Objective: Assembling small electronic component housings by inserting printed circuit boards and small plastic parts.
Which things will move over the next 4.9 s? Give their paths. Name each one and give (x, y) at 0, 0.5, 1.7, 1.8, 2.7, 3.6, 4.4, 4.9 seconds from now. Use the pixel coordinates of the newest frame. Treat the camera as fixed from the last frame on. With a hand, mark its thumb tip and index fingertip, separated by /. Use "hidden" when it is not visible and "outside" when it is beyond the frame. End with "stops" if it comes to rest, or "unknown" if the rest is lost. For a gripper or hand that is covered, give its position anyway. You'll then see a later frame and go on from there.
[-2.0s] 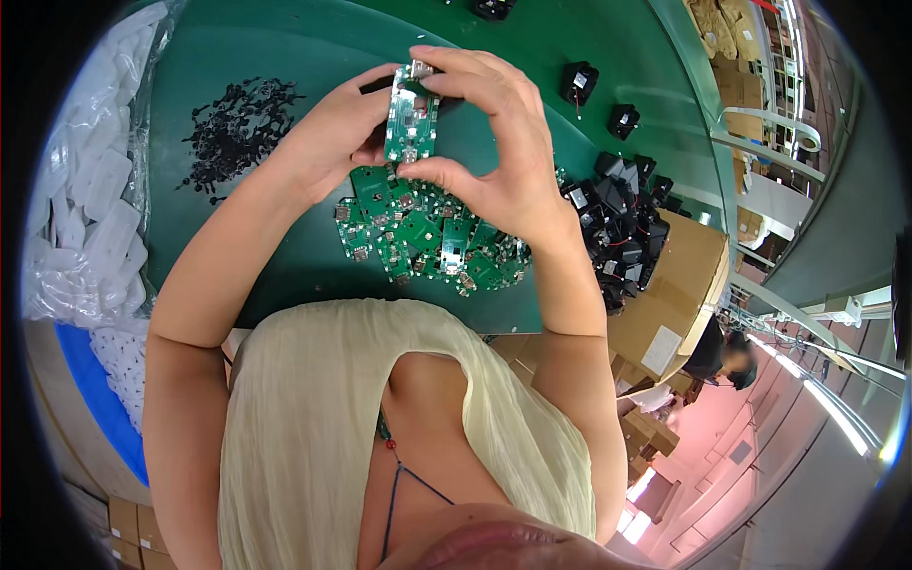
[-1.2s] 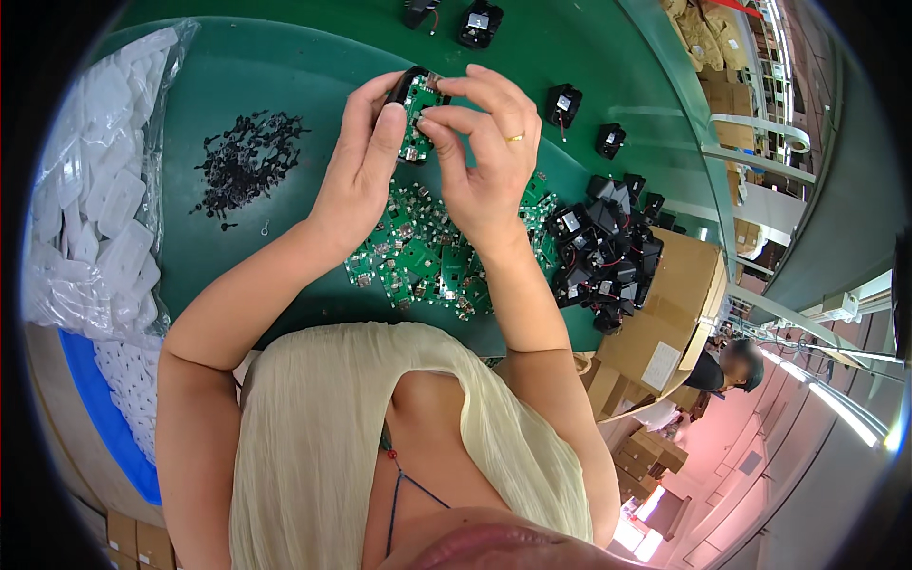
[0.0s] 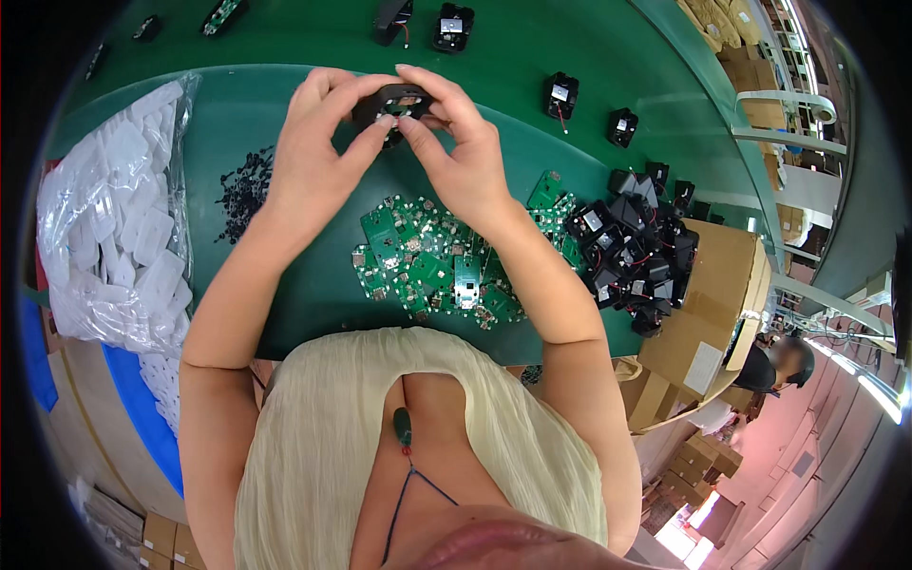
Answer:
black plastic housing: (390, 110) (315, 3) hidden hidden hidden hidden hidden hidden
green circuit board: (399, 110) outside hidden hidden hidden hidden hidden hidden
black plastic housing: (392, 20) (392, 20) (358, 85) (341, 93) (413, 161) (373, 134) (390, 158) (393, 156)
green circuit board: hidden (381, 233) (381, 233) (382, 238) (443, 106) (419, 127) (425, 138) (419, 169)
black plastic housing: (452, 28) (447, 17) hidden hidden (461, 53) stops
left hand: (381, 113)/(382, 80) outside/(311, 5) (367, 58)/(357, 54) (362, 73)/(351, 73) (421, 161)/(433, 135) (394, 130)/(389, 104) (424, 156)/(423, 133) (418, 150)/(424, 141)
right hand: (398, 124)/(402, 68) (432, 18)/outside (395, 236)/(396, 204) (382, 266)/(377, 219) (452, 109)/(456, 91) (440, 130)/(444, 119) (437, 141)/(449, 120) (437, 146)/(443, 141)

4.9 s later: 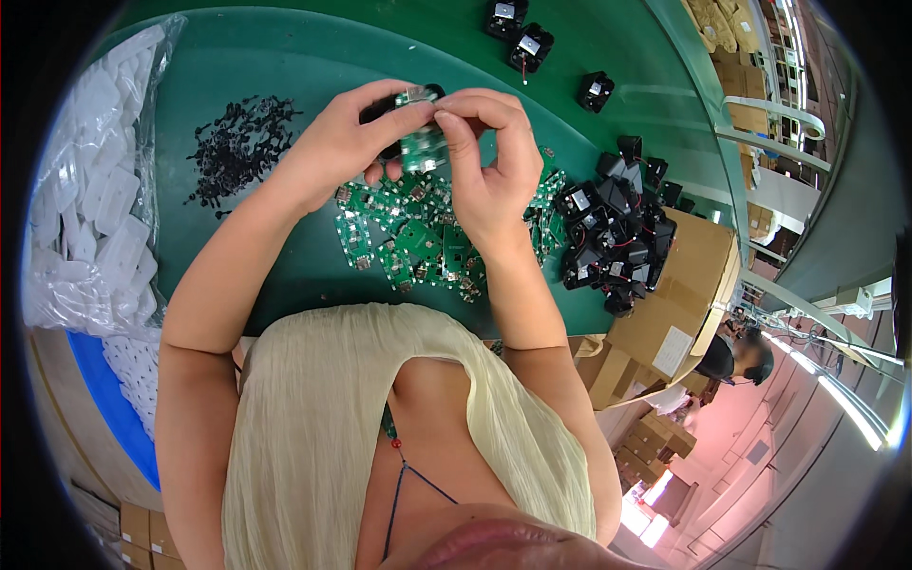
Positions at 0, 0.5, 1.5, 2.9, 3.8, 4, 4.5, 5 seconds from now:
black plastic housing: (399, 114) (397, 108) (383, 105) (389, 102) (388, 105) (390, 108) (386, 108) (397, 111)
green circuit board: (420, 131) (419, 123) (406, 117) (409, 106) (410, 97) (410, 97) (406, 99) (434, 103)
left hand: (425, 111)/(426, 103) (431, 110)/(431, 89) (415, 102)/(419, 83) (398, 101)/(416, 56) (402, 120)/(403, 64) (403, 120)/(402, 63) (405, 116)/(400, 61) (401, 70)/(420, 70)
right hand: (449, 108)/(457, 104) (448, 101)/(466, 78) (449, 97)/(452, 94) (439, 113)/(435, 103) (435, 120)/(433, 101) (434, 123)/(428, 100) (433, 126)/(427, 104) (441, 141)/(454, 59)

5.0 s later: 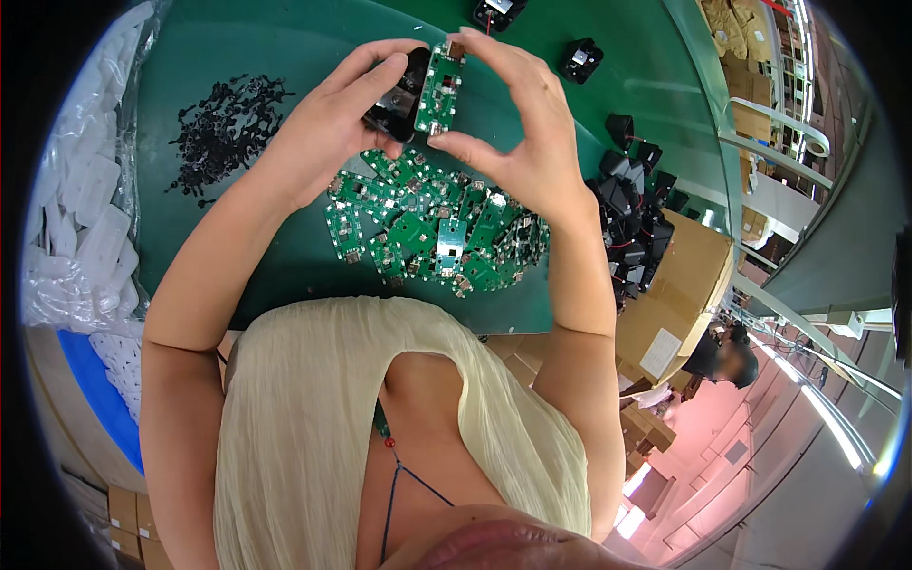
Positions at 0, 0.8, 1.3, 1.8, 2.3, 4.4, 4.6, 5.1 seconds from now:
black plastic housing: (399, 95) (409, 78) (411, 89) (411, 85) (398, 39) hidden hidden hidden
green circuit board: (440, 90) (424, 88) (422, 92) (411, 82) (407, 47) hidden hidden hidden
black plastic housing: outside outside outside outside outside (380, 42) (395, 72) (405, 85)
green circuit board: hidden hidden hidden hidden hidden (384, 151) (423, 138) (499, 81)
left hand: (407, 52)/(427, 52) (387, 53)/(424, 47) (413, 71)/(430, 66) (397, 82)/(405, 49) (405, 36)/(413, 6) (389, 39)/(391, 41) (404, 64)/(403, 66) (412, 75)/(405, 73)
right hand: (445, 131)/(468, 43) (440, 93)/(449, 85) (441, 105)/(437, 92) (405, 114)/(440, 31) (405, 60)/outside (384, 167)/(394, 131) (433, 145)/(446, 135) (521, 103)/(523, 98)

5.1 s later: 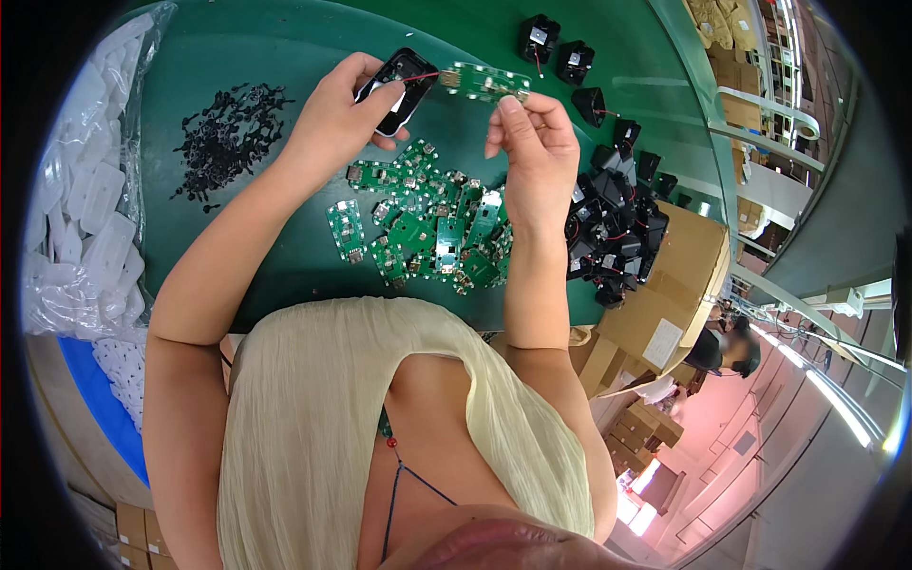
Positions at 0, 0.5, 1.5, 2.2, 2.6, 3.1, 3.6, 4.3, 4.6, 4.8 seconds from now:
black plastic housing: (398, 91) (400, 97) (418, 97) (400, 116) (392, 122) (376, 110) (369, 103) (370, 108) stops
green circuit board: (486, 83) (463, 89) (445, 86) (421, 110) (429, 119) (410, 116) stops
left hand: (403, 82)/(397, 80) (410, 87)/(403, 86) (431, 105)/(428, 69) (429, 125)/(422, 100) (427, 126)/(424, 96) (411, 124)/(413, 96) (399, 115)/(396, 87) (401, 117)/(397, 88) (400, 123)/(399, 86) (399, 126)/(397, 86)
right hand: (508, 103)/(510, 98) (501, 103)/(479, 112) (474, 102)/(459, 119) (446, 111)/(455, 98) (455, 99)/(456, 91) (424, 103)/(430, 95) (453, 108)/(446, 101) (441, 116)/(441, 109) (443, 123)/(436, 113) (442, 129)/(434, 116)

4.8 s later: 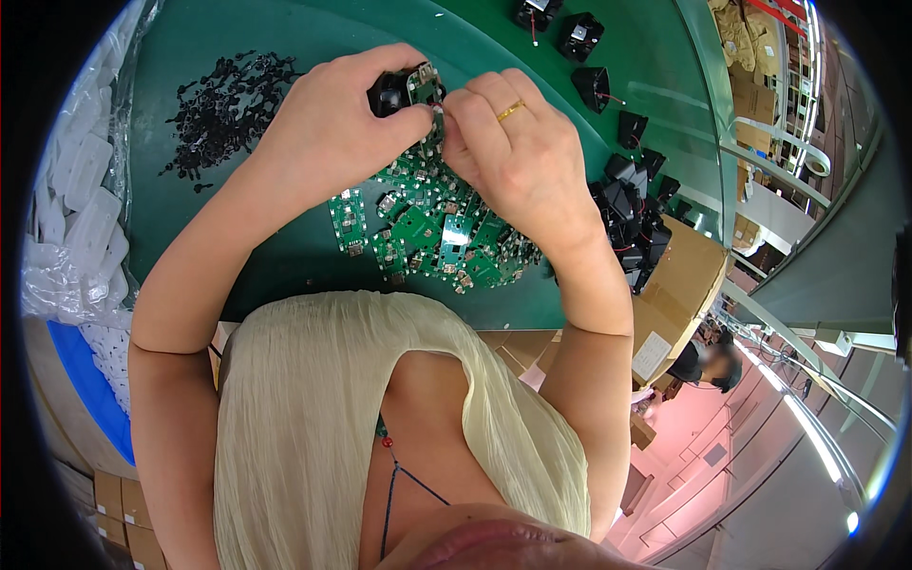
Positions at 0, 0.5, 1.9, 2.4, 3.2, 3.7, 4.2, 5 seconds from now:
black plastic housing: (392, 93) (393, 86) (427, 65) (414, 69) (431, 81) (417, 74) outside outside
green circuit board: (428, 104) (431, 95) (451, 83) (445, 75) (445, 79) (428, 68) outside outside
black plastic housing: (536, 9) (536, 9) (536, 9) (536, 9) (536, 9) (536, 9) (536, 9) outside
left hand: (420, 114)/(422, 68) (434, 102)/(436, 74) (432, 60)/(446, 26) (425, 80)/(433, 30) (441, 79)/(447, 31) (420, 80)/(422, 35) outside outside
right hand: (466, 122)/(463, 108) (462, 114)/(464, 87) (461, 96)/(478, 89) (455, 98)/(467, 84) (459, 98)/(470, 72) (417, 101)/(473, 26) (589, 9)/(608, 7) (587, 15)/(619, 9)

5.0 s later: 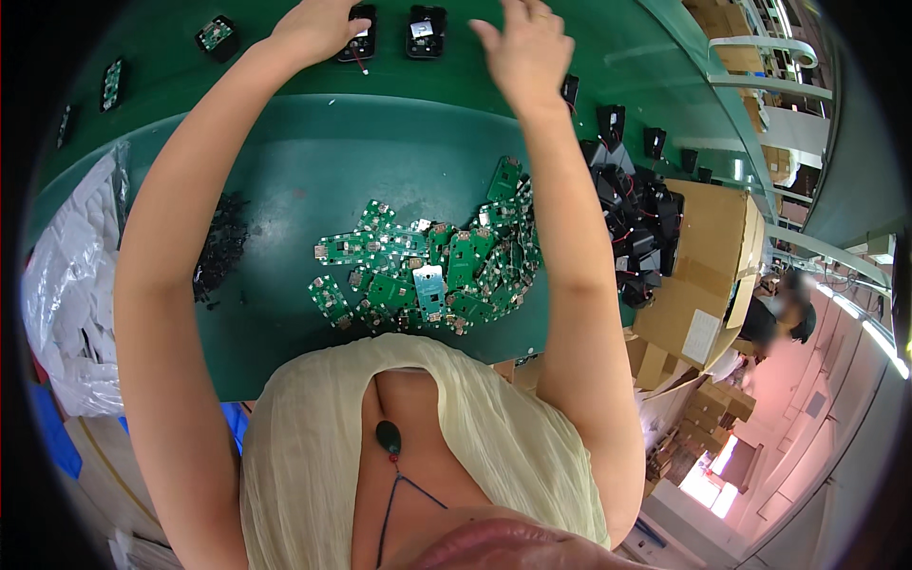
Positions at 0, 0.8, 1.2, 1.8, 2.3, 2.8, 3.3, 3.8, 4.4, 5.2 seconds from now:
black plastic housing: (356, 34) (255, 141) (287, 195) (297, 201) (299, 205) (301, 205) (300, 207) (301, 211) (278, 208) (266, 215)
green circuit board: (375, 225) (375, 225) (374, 230) (367, 153) (341, 158) (338, 172) (311, 197) (321, 204) (297, 208) (276, 207)
left hand: (361, 14)/outside (269, 123)/(280, 119) (305, 171)/(308, 154) (319, 179)/(316, 160) (321, 182)/(317, 160) (321, 180)/(316, 158) (336, 195)/(330, 160) (342, 201)/(331, 168) (321, 204)/(320, 169) (307, 201)/(296, 164)
right hand: (479, 22)/outside (425, 172)/(390, 153) (385, 231)/(390, 194) (425, 131)/(414, 140) (401, 134)/(387, 148) (392, 146)/(380, 159) (355, 182)/(384, 152) (351, 166)/(353, 156) (338, 182)/(338, 164) (354, 176)/(338, 170)

